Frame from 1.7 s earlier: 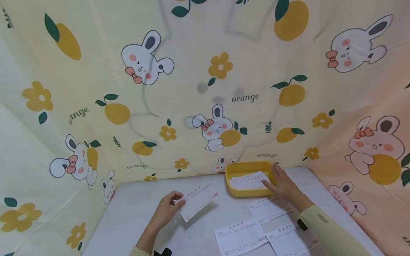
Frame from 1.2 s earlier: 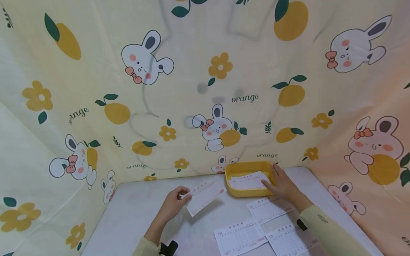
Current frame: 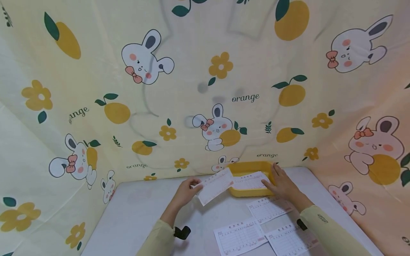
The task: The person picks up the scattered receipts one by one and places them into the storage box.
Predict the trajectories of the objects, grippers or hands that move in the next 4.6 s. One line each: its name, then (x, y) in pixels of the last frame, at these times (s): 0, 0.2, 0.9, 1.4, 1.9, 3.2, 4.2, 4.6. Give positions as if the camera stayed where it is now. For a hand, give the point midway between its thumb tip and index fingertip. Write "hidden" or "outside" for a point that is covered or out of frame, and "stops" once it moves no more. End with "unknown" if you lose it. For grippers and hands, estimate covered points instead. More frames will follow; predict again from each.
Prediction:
white paper receipt: (215, 186) (216, 185) (222, 182) (227, 181) (230, 180) (240, 178) (246, 178) (247, 181)
left hand: (206, 184) (207, 183) (214, 180) (218, 179) (222, 178) (230, 178) (234, 179) (234, 178)

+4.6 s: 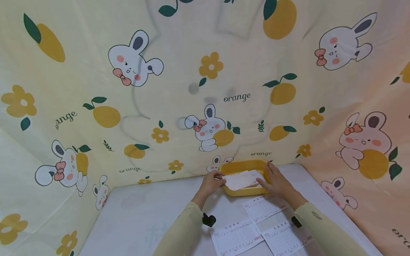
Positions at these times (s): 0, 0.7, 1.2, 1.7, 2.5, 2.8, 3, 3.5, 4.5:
left hand: (229, 178) (229, 174) (229, 173) (225, 178) (218, 199) (215, 206) (214, 211) (215, 225) (218, 235)

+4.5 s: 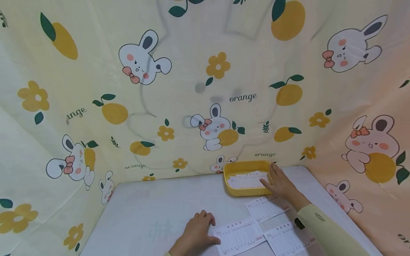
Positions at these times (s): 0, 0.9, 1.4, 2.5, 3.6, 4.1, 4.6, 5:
white paper receipt: (239, 236) (238, 235) (237, 235) (233, 232) (226, 217) (224, 209) (221, 201) (221, 192)
left hand: (221, 233) (219, 234) (220, 234) (217, 229) (209, 212) (207, 203) (205, 196) (205, 189)

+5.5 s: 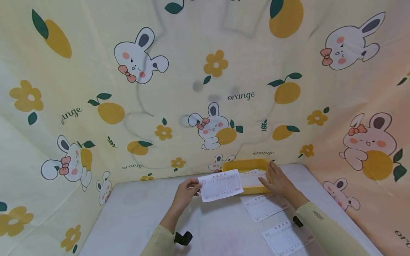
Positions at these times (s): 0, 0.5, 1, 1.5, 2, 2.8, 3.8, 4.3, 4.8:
white paper receipt: (220, 186) (223, 181) (225, 177) (228, 175) (232, 174) (240, 172) (244, 175) stops
left hand: (205, 184) (208, 178) (211, 176) (215, 176) (220, 175) (228, 174) (234, 175) stops

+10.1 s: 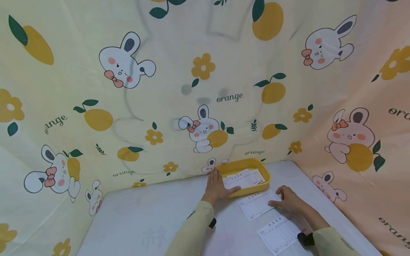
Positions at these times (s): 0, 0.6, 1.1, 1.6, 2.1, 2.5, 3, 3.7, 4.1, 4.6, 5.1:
white paper receipt: (258, 204) (259, 205) (260, 207) (261, 206) (259, 206) (259, 197) (263, 194) (266, 180) (263, 173) (254, 173) (248, 174)
right hand: (276, 198) (277, 199) (278, 200) (278, 199) (279, 198) (280, 194) (284, 186) (288, 174) (285, 169) (275, 168) (267, 169)

